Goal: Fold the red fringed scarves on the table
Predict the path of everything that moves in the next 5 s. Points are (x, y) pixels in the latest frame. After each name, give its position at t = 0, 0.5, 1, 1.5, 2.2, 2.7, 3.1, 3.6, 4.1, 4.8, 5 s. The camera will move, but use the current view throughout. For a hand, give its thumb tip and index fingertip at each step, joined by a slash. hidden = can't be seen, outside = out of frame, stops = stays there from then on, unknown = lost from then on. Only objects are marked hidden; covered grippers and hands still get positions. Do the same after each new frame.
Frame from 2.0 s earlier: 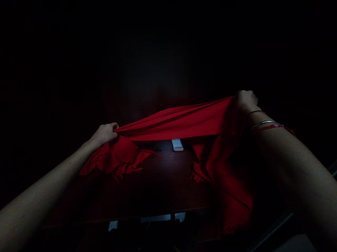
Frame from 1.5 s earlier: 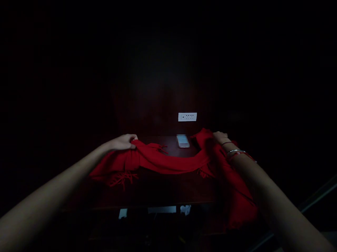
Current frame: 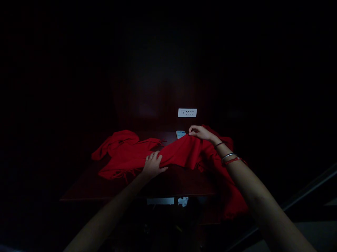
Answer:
red fringed scarf: (174, 153) (179, 150) (178, 151) (187, 132) (178, 159) (173, 157) (178, 150) stops
left hand: (167, 166)/(163, 158) (163, 148)/(166, 147) (145, 144)/(146, 143) (137, 137)/(141, 134) (143, 142)/(149, 142) (142, 140)/(148, 139) (161, 144)/(162, 138) (166, 148)/(166, 143) (155, 151)/(152, 150) (170, 141)/(171, 135) (168, 138)/(166, 136)
right hand: (190, 133)/(191, 133) (198, 131)/(198, 131) (198, 142)/(194, 136) (222, 109)/(224, 111) (185, 146)/(182, 140) (157, 144)/(159, 144) (167, 134)/(165, 133) (175, 131)/(171, 132) (179, 131)/(177, 131) stops

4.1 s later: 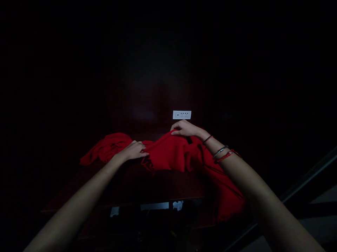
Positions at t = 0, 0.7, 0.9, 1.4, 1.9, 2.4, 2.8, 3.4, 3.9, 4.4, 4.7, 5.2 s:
red fringed scarf: (174, 151) (175, 152) (172, 152) (175, 152) (176, 153) (174, 151) (174, 150) (159, 141) (156, 166) (159, 165) (163, 163) (159, 157)
left hand: (149, 154)/(146, 154) (165, 144)/(165, 138) (162, 141)/(160, 139) (165, 143)/(162, 138) (160, 142)/(162, 136) (158, 145)/(161, 144) (162, 144)/(161, 144) (104, 121)/(108, 118) (121, 159)/(122, 151) (167, 154)/(167, 153) (155, 157)/(154, 156) (135, 142)/(135, 144)
right hand: (173, 134)/(171, 134) (171, 136)/(167, 135) (171, 136)/(168, 135) (168, 134)/(167, 134) (167, 136)/(167, 136) (168, 134)/(167, 134) (168, 133)/(168, 133) (178, 145)/(183, 144) (181, 152)/(180, 151) (186, 155)/(185, 152) (190, 158)/(190, 159) (195, 153)/(195, 153)

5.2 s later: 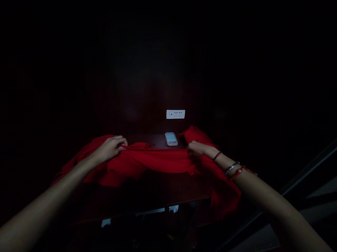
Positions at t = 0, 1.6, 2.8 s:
red fringed scarf: (153, 160) (145, 169) (155, 153)
left hand: (126, 146)/(126, 148) (160, 159)/(160, 159) (141, 145)/(134, 145)
right hand: (191, 153)/(190, 154) (198, 141)/(194, 141) (213, 127)/(210, 125)

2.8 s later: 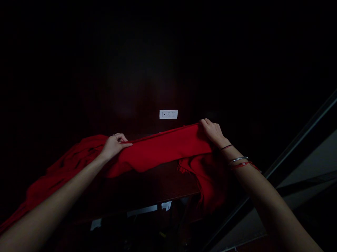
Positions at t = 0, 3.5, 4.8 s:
red fringed scarf: (147, 152) (133, 163) (150, 155)
left hand: (133, 144)/(126, 144) (160, 159)/(160, 151) (144, 156)/(142, 148)

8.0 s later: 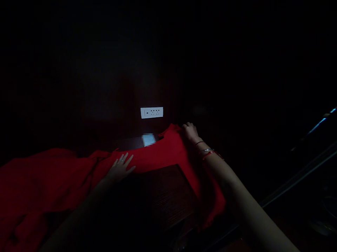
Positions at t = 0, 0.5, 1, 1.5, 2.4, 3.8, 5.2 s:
red fringed scarf: (129, 162) (128, 165) (129, 164) (126, 166) (126, 166) (133, 156) (137, 153)
left hand: (133, 168)/(134, 158) (159, 168)/(160, 167) (157, 167)/(159, 169) (157, 169)/(159, 170) (157, 171)/(154, 160) (127, 136)/(130, 131) (141, 129)/(140, 133)
right hand: (185, 130)/(183, 128) (198, 153)/(194, 151) (191, 156)/(191, 157) (196, 156)/(194, 155) (174, 138)/(173, 136) (189, 138)/(185, 134) (213, 117)/(207, 117)

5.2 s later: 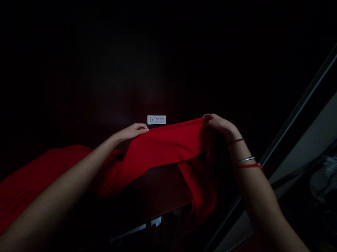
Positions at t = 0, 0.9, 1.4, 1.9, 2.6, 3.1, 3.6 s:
red fringed scarf: (145, 149) (141, 166) (139, 167) (119, 176) (122, 173) (127, 171) (125, 169)
left hand: (150, 131)/(148, 134) (166, 170)/(169, 160) (160, 173)/(166, 169) (119, 163)/(120, 157) (126, 167)/(126, 158) (122, 170)/(128, 167) (140, 170)/(138, 162)
right hand: (205, 125)/(200, 124) (190, 144)/(188, 143) (191, 163)/(187, 162) unknown

